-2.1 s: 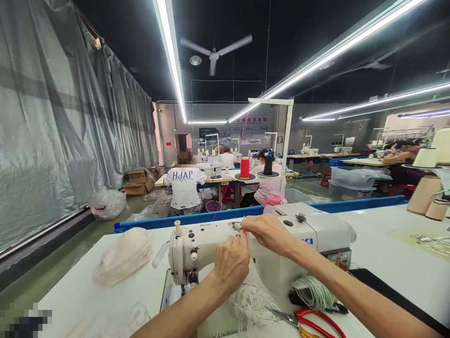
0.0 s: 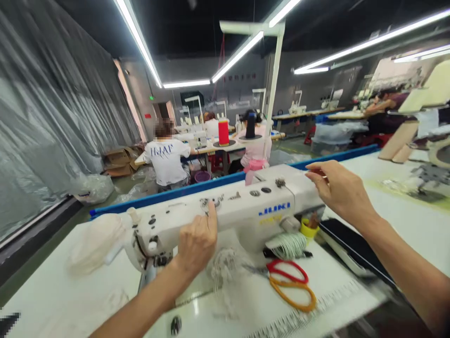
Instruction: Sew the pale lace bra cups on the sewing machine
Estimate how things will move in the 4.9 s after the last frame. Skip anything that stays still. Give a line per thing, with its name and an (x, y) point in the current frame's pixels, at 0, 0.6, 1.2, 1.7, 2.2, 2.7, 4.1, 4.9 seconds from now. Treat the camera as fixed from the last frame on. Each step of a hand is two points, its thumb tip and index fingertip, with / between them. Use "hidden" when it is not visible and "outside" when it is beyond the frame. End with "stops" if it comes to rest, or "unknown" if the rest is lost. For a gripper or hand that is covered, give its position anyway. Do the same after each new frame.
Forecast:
red and yellow scissors: (281, 280) (282, 284) (269, 231) (259, 218) (279, 279) (282, 291) stops
metal bobbin case: (176, 325) (176, 325) (176, 325) (176, 325) (176, 325) (176, 325) outside outside
small thread bobbin: hidden hidden hidden hidden (194, 271) hidden outside outside
left hand: (201, 224)/(210, 202) (200, 224)/(206, 200) (202, 215)/(205, 217) (203, 215)/(206, 216) (192, 239)/(214, 237) outside/(206, 317) outside outside
right hand: (305, 177)/(299, 174) (294, 289)/(283, 277) (255, 236)/(268, 236) (246, 222)/(268, 217) (280, 281)/(281, 279) outside outside outside

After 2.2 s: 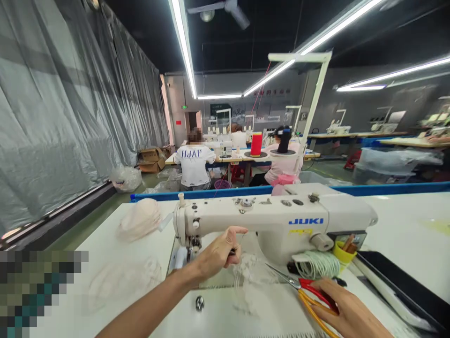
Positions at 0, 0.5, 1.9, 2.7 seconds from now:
red and yellow scissors: (308, 294) (310, 308) stops
metal bobbin case: (200, 302) (200, 302) outside outside
small thread bobbin: (233, 252) hidden outside outside
left hand: (235, 225)/(250, 231) (224, 308)/(231, 302) outside outside
right hand: (308, 294)/(310, 294) outside outside/(173, 337) outside

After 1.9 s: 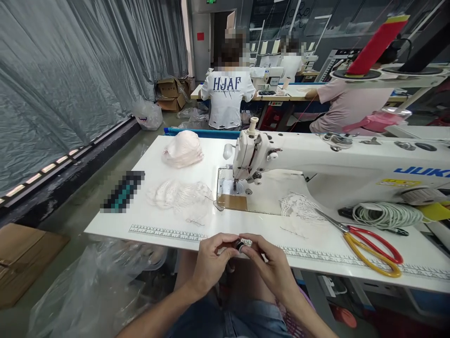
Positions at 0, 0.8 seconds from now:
metal bobbin case: (238, 245) (224, 284)
small thread bobbin: (243, 248) (225, 284)
left hand: (236, 249)/(239, 240) (228, 288)/(232, 281)
right hand: (245, 246)/(240, 238) (234, 280)/(222, 274)

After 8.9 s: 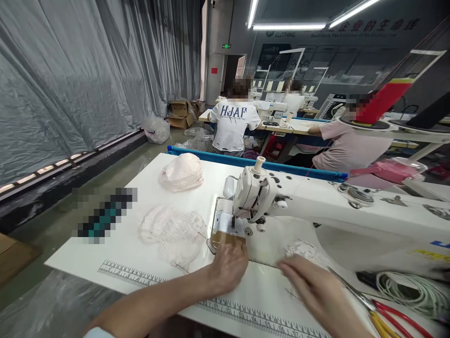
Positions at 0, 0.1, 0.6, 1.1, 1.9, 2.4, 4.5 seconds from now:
pale lace bra cup: (183, 238) (183, 238) (183, 238) (183, 238) (183, 238) (183, 238) (206, 286)
left hand: (232, 262)/(242, 256) (233, 258)/(243, 251) (234, 266)/(241, 259) (235, 240)/(237, 248) (228, 214)/(229, 213) (228, 194)/(227, 197) (195, 272)/(206, 261)
right hand: (282, 266)/(277, 263) (246, 237)/(245, 243) (237, 227)/(238, 233) (242, 239)/(236, 239) (237, 244)/(228, 239) (236, 244)/(226, 238) unknown

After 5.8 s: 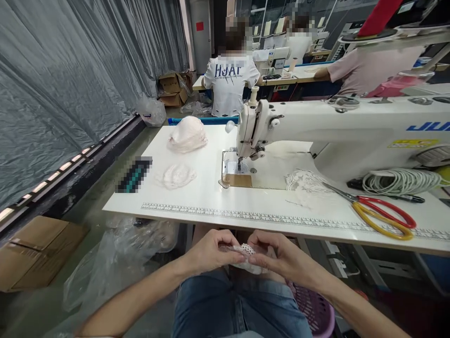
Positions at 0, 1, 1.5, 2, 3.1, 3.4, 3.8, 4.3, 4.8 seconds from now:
pale lace bra cup: (246, 257) (257, 296) (254, 298) (251, 296) (249, 291) (254, 288) (254, 279) (255, 287) (238, 278)
left hand: (248, 259)/(242, 258) (258, 288)/(258, 288) (260, 293)/(258, 293) (251, 288)/(251, 289) (253, 280)/(254, 285) (257, 278)/(257, 284) (256, 273)/(251, 280) (252, 288)/(253, 259) (241, 269)/(232, 278)
right hand: (247, 256)/(253, 256) (266, 279)/(265, 281) (275, 270)/(280, 285) (264, 281)/(266, 288) (319, 289)/(305, 285) (262, 295)/(259, 275) (256, 275)/(261, 282) (258, 272)/(248, 284) (247, 271)/(245, 265)

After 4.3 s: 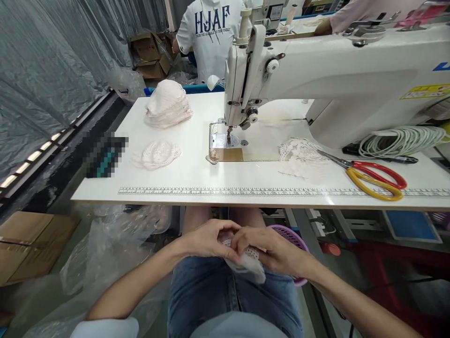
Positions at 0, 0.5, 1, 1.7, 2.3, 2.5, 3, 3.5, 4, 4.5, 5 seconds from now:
pale lace bra cup: (245, 260) (228, 252) (230, 252) (225, 254) (223, 252) (220, 252) (223, 255) (223, 257) (226, 255) (231, 256) (228, 253)
left hand: (242, 264)/(244, 234) (231, 246)/(222, 254) (237, 256)/(226, 252) (233, 252)/(222, 254) (232, 246)/(220, 251) (232, 246)/(222, 251) (230, 251)/(228, 254) (234, 256)/(223, 260) (234, 256)/(229, 258) (240, 254)/(233, 258) (227, 260)/(227, 255)
right hand: (249, 248)/(238, 260) (238, 246)/(236, 241) (235, 247)/(231, 236) (236, 244)/(235, 245) (231, 243)/(234, 245) (231, 243)/(231, 247) (235, 251)/(235, 255) (237, 244)/(238, 251) (236, 242)/(240, 250) (237, 246)/(240, 248) (234, 243)/(241, 251)

